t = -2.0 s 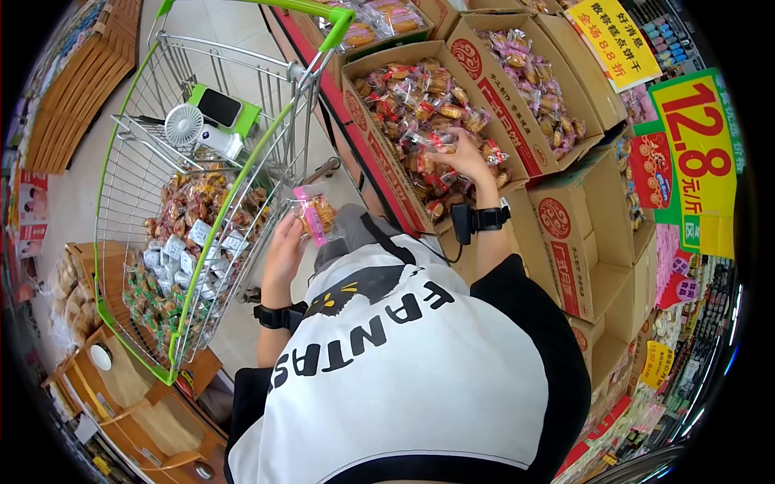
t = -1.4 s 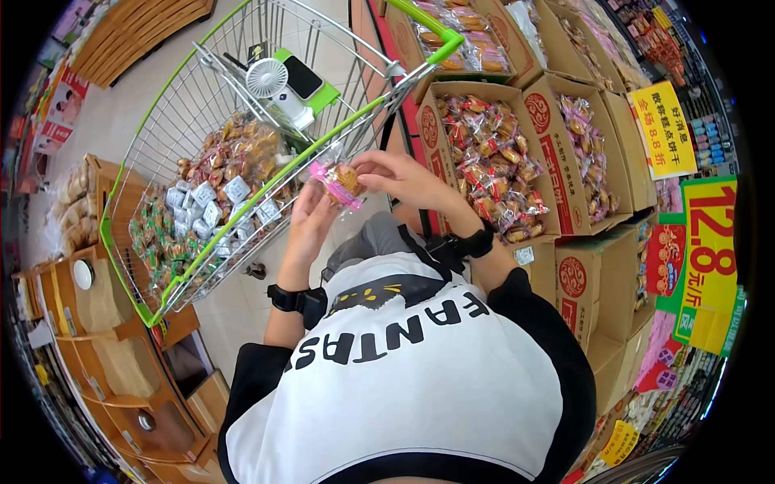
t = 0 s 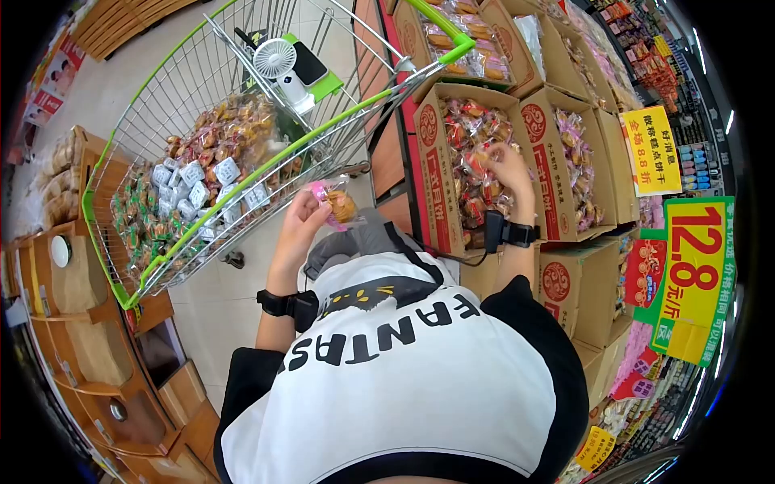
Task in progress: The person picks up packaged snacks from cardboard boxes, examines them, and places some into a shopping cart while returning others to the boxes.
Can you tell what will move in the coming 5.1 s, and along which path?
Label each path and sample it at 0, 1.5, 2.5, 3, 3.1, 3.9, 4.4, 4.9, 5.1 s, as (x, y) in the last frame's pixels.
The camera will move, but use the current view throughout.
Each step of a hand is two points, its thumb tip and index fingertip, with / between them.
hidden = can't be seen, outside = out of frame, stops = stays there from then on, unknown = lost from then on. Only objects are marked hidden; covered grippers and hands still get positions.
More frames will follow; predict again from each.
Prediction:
pink-wrapped pastry: (335, 204) (217, 203) (193, 203) stops
red-wrapped pastry: (482, 160) (237, 189) (192, 176) stops
left hand: (326, 202)/(326, 180) (179, 211)/(186, 205) (196, 220)/(200, 207) (317, 161)/(329, 154) (345, 153)/(357, 148) (442, 174)/(451, 175) (434, 174)/(442, 174) (430, 170)/(439, 171) (424, 171)/(435, 169)
right hand: (479, 164)/(489, 156) (208, 200)/(204, 185) (292, 209)/(273, 204) (378, 178)/(365, 167) (408, 166)/(399, 154) (478, 199)/(484, 195) (470, 211)/(485, 193) (484, 187)/(501, 177) (482, 188)/(502, 172)

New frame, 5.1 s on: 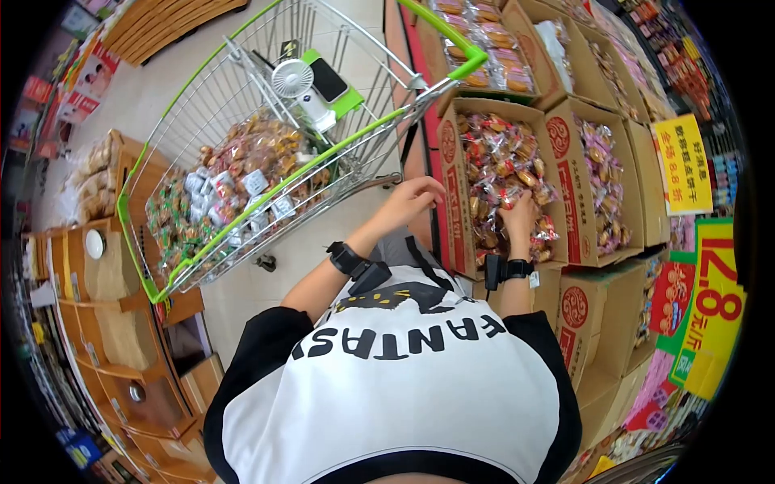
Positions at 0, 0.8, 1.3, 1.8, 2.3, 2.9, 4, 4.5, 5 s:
red-wrapped pastry: (512, 196) (452, 166) (358, 154) (236, 182) (230, 224) (189, 225) hidden hidden hidden
left hand: (432, 192)/(445, 190) (432, 185)/(432, 164) (371, 163)/(354, 137) (242, 187)/(234, 180) (227, 225)/(225, 223) (177, 230)/(172, 229) (306, 188)/(313, 185) (409, 173)/(418, 174) (460, 197)/(465, 202)
right hand: (502, 207)/(523, 190) (445, 177)/(463, 149) (366, 164)/(373, 134) (251, 191)/(238, 158) (234, 213)/(235, 197) (210, 212)/(201, 182) (368, 202)/(359, 189) (504, 189)/(505, 179) (506, 215)/(507, 209)

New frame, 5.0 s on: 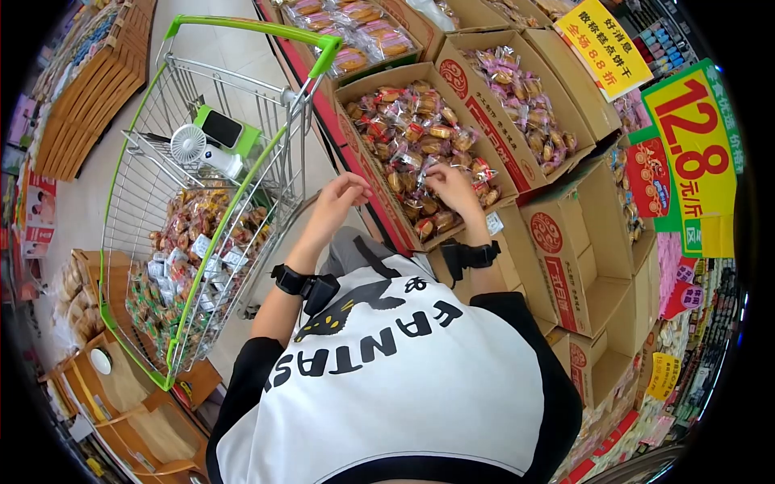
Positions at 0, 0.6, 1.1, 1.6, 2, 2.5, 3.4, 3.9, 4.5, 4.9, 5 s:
red-wrapped pastry: hidden hidden hidden hidden (403, 166) (360, 175) (335, 178) (328, 181) (322, 181) stops
red-wrapped pastry: hidden hidden hidden hidden hidden hidden hidden hidden (429, 225) (386, 177) (372, 174)
left hand: (359, 183)/(368, 185) (345, 185)/(355, 186) (341, 182)/(351, 183) (340, 184)/(349, 185) (335, 186)/(345, 186) (353, 186)/(357, 173) (335, 183)/(334, 178) (328, 187)/(329, 178) (322, 186)/(322, 179) stops
right hand: (427, 176)/(428, 170) (396, 188)/(387, 165) (409, 174)/(412, 166) (392, 183)/(405, 176) (400, 172)/(413, 167) (373, 173)/(367, 158) (431, 228)/(417, 220) (433, 227)/(430, 219) (439, 228)/(440, 219) (395, 193)/(387, 176) (378, 177)/(368, 165)

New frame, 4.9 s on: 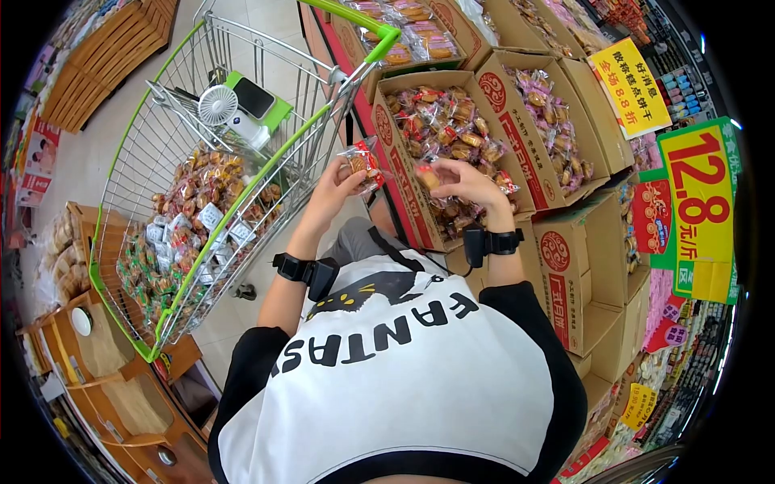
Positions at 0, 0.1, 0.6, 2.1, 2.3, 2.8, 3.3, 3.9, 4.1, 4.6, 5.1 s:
red-wrapped pastry: (361, 166) (360, 166) (336, 161) (238, 209) (219, 231) hidden hidden hidden hidden hidden hidden
red-wrapped pastry: (427, 174) (417, 168) (394, 142) (238, 201) (217, 223) (192, 250) (181, 256) hidden hidden hidden hidden
left hand: (362, 168)/(361, 159) (361, 169)/(360, 160) (336, 165)/(332, 161) (250, 219)/(236, 195) (223, 235)/(220, 216) (193, 264)/(193, 246) (175, 266)/(184, 248) (200, 263)/(202, 253) (223, 247)/(228, 239) (281, 191)/(290, 186) (346, 164)/(356, 162)
right hand: (434, 191)/(427, 173) (424, 173)/(413, 159) (397, 148)/(396, 121) (247, 217)/(240, 182) (229, 232)/(215, 203) (212, 259)/(185, 241) (196, 264)/(168, 245) (238, 251)/(212, 239) (261, 243)/(242, 234) (346, 178)/(333, 165) (447, 152)/(444, 141)

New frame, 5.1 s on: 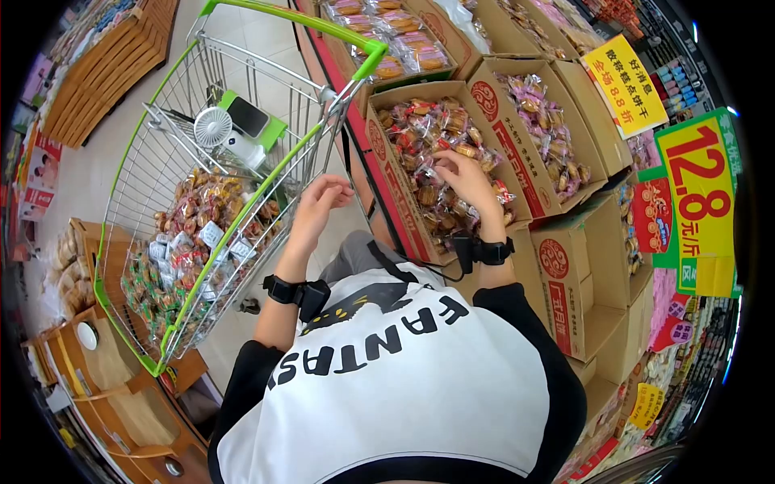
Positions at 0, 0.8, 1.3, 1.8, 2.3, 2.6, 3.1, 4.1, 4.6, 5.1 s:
red-wrapped pastry: hidden hidden hidden hidden hidden hidden hidden (351, 192) (332, 191) (310, 210)
red-wrapped pastry: hidden hidden hidden hidden hidden hidden (429, 179) (371, 156) (406, 64) (401, 96)
left hand: (337, 184)/(347, 182) (347, 185)/(356, 183) (342, 191)/(351, 187) (334, 193)/(343, 190) (332, 193)/(340, 189) (329, 193)/(338, 188) (325, 191)/(333, 187) (348, 192)/(347, 178) (325, 201)/(322, 181) (309, 234)/(300, 207)
right hand: (438, 166)/(436, 155) (422, 198)/(432, 178) (434, 193)/(436, 180) (434, 207)/(437, 177) (430, 210)/(434, 179) (429, 210)/(432, 180) (433, 211)/(436, 175) (367, 174)/(378, 135) (402, 86)/(418, 57) (406, 117)/(412, 74)

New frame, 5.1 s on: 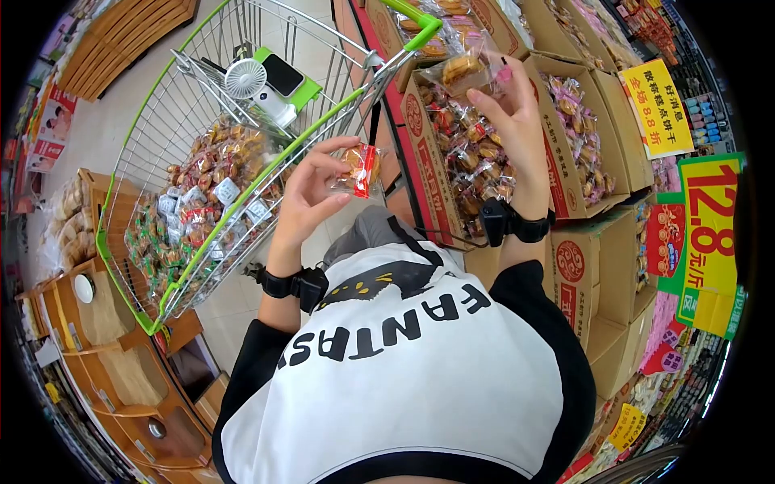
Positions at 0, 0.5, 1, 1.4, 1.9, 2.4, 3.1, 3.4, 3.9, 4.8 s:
red-wrapped pastry: (356, 171) (344, 172) (251, 192) (220, 255) hidden hidden hidden hidden hidden hidden
red-wrapped pastry: (470, 70) (392, 151) (254, 178) (218, 244) (143, 240) hidden hidden hidden hidden hidden
clear-wrapped pastry: hidden hidden hidden hidden hidden hidden hidden hidden (502, 189) (470, 166)
left hand: (351, 195)/(346, 166) (351, 202)/(320, 136) (273, 210)/(236, 168) (235, 257)/(204, 239) (158, 252)/(140, 240) (197, 253)/(197, 242) (356, 162)/(362, 152) (415, 163)/(424, 159) (427, 167)/(435, 163) (425, 168)/(437, 154)
right hand: (472, 91)/(482, 51) (400, 150)/(400, 133) (289, 183)/(260, 175) (241, 242)/(218, 234) (195, 242)/(158, 223) (280, 221)/(259, 216) (459, 151)/(453, 137) (505, 171)/(505, 160) (498, 190)/(504, 180) (479, 173)/(478, 158)

